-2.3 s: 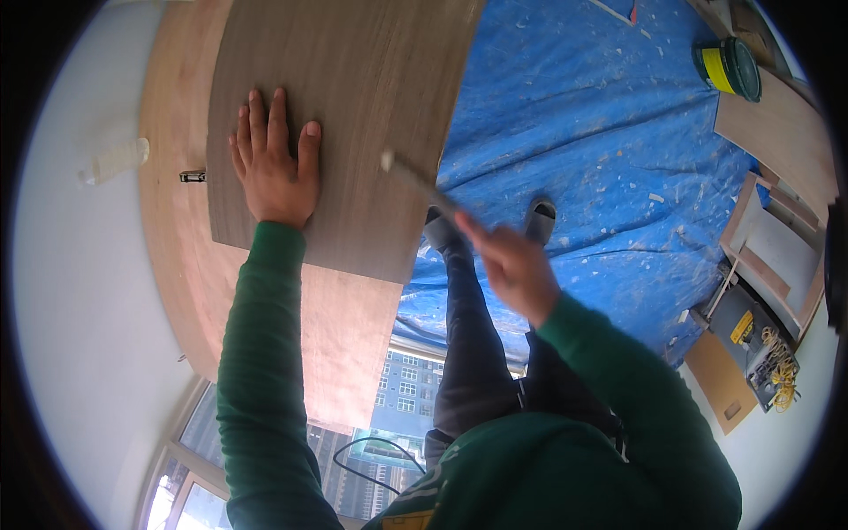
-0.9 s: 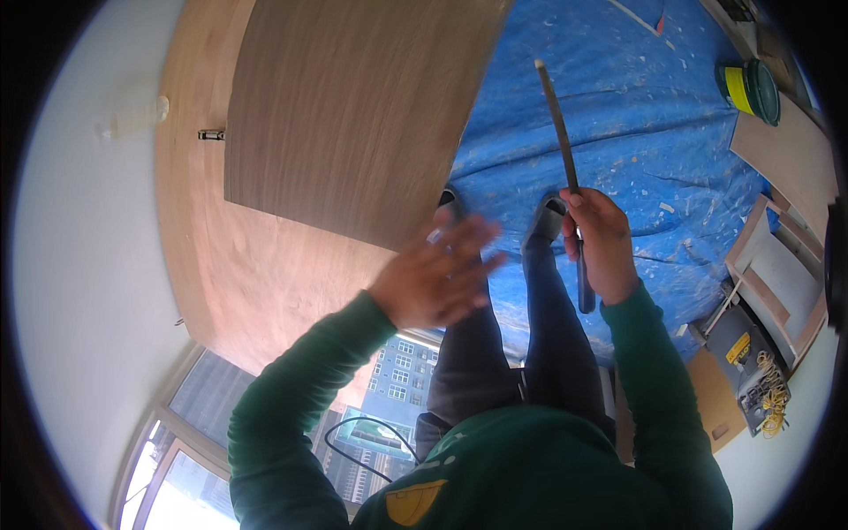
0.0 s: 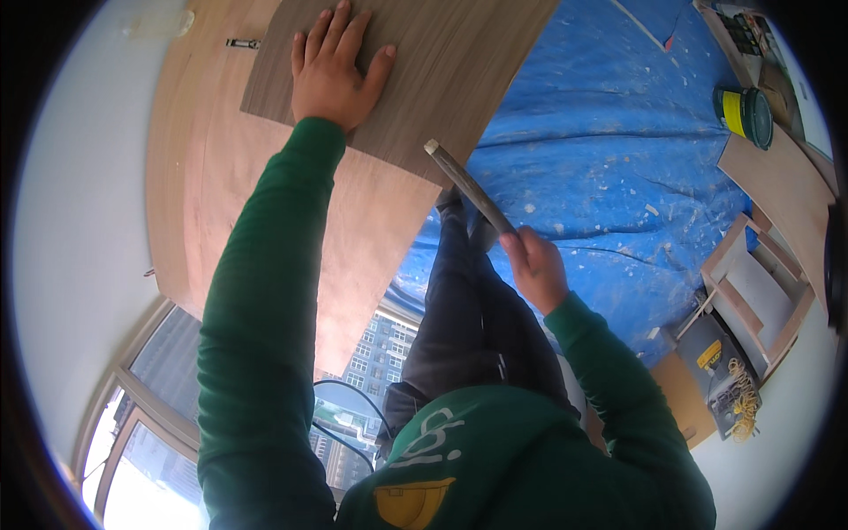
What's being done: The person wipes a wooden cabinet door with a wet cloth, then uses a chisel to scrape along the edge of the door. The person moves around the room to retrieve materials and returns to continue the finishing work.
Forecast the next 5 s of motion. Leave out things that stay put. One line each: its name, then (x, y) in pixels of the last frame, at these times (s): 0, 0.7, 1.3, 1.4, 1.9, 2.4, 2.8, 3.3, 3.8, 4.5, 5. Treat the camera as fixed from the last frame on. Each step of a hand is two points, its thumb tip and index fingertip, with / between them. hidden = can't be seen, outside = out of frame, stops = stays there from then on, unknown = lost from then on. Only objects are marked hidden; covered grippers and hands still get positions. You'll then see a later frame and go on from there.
long metal file with black handle: (497, 219) (492, 164) (472, 179) (469, 175) (476, 200) (559, 197) (513, 209) (484, 197) (473, 175) (470, 168) (529, 169)
dark wood-grain cabinet door: (398, 53) (387, 66) (387, 67) (385, 67) (380, 66) (384, 75) (384, 75) (381, 78) (381, 72) (383, 68) (381, 60)
left hand: (392, 48)/(366, 8) (387, 42)/(358, 3) (388, 42)/(361, 3) (389, 42)/(362, 3) (388, 41)/(360, 1) (447, 147)/(443, 89) (428, 215)/(423, 214) (398, 26)/outside (399, 27)/outside (400, 29)/outside (408, 40)/(379, 1)
right hand: (504, 235)/(514, 249) (494, 194)/(505, 218) (479, 208)/(494, 229) (477, 207)/(492, 229) (481, 217)/(495, 240) (554, 213)/(541, 228) (514, 229)/(516, 248) (487, 217)/(504, 238) (477, 205)/(493, 229) (470, 200)/(484, 225) (526, 179)/(517, 203)

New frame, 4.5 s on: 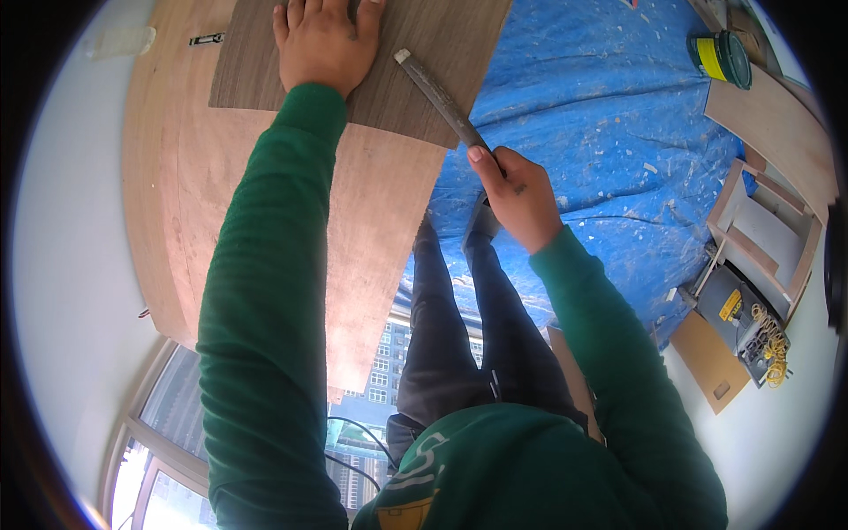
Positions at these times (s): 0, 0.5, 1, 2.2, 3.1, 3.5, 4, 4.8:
long metal file with black handle: (469, 134) (534, 124) (568, 172) (475, 157) (473, 151) (475, 157) (485, 81) (466, 96)
dark wood-grain cabinet door: (358, 40) (354, 31) (357, 35) (355, 40) (356, 44) (355, 37) (363, 21) (370, 10)
left hand: outside (380, 6)/outside (469, 212)/(471, 158) outside outside outside (374, 0)/outside (375, 3)/outside
right hand: (476, 167)/(495, 195) (533, 134)/(527, 164) (565, 179)/(560, 194) (489, 193)/(478, 150) (490, 190)/(484, 149) (487, 188)/(479, 146) (488, 129)/(487, 82) (479, 140)/(470, 99)

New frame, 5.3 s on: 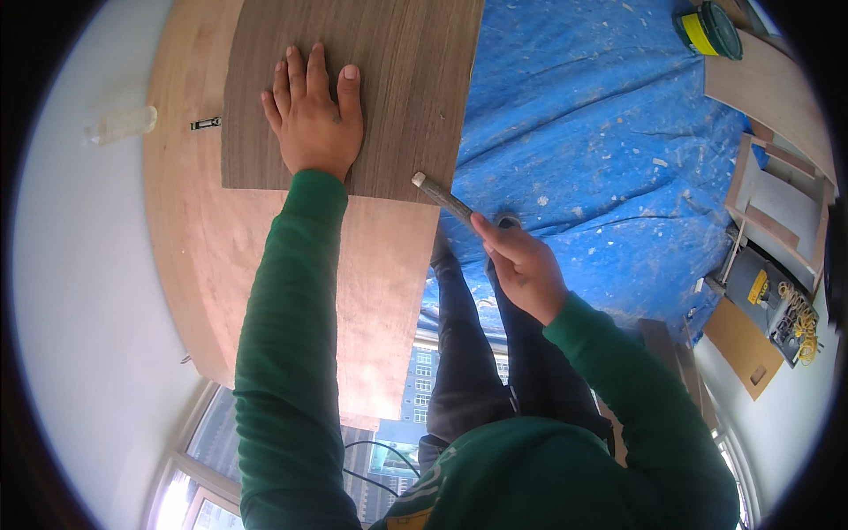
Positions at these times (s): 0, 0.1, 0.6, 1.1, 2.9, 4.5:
long metal file with black handle: (474, 223) (463, 159) (472, 112) (488, 191) (467, 106) (602, 315)
dark wood-grain cabinet door: (352, 74) (352, 74) (353, 66) (355, 58) (350, 59) (366, 28)
right hand: (488, 228)/(472, 197) (484, 199)/(470, 163) (485, 154)/(475, 117) (507, 221)/(494, 180) (491, 133)/(475, 101) (594, 310)/(598, 292)

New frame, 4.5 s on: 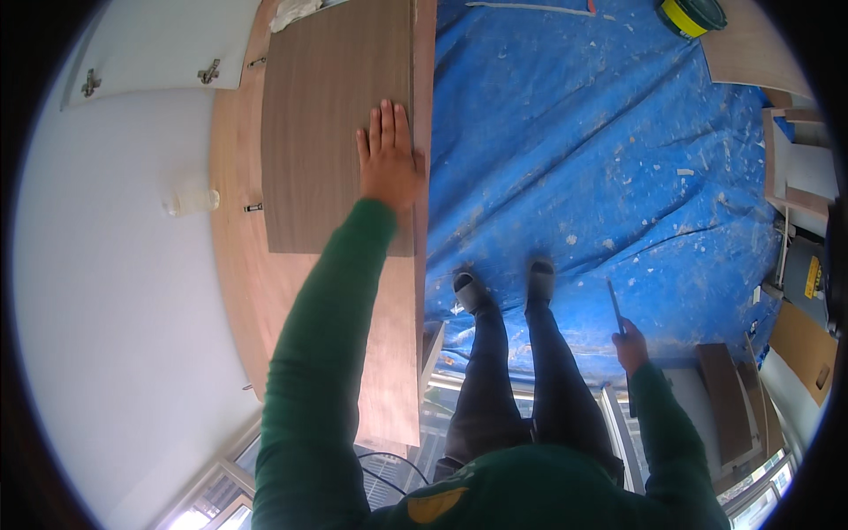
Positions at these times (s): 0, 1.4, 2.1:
long metal file with black handle: (623, 338) (603, 319) (620, 297)
left hand: (414, 149)/(392, 107) (510, 245)/(498, 250) (554, 268)/(565, 226)
right hand: (613, 334)/(618, 316) (596, 320)/(594, 323) (616, 319)/(618, 324)

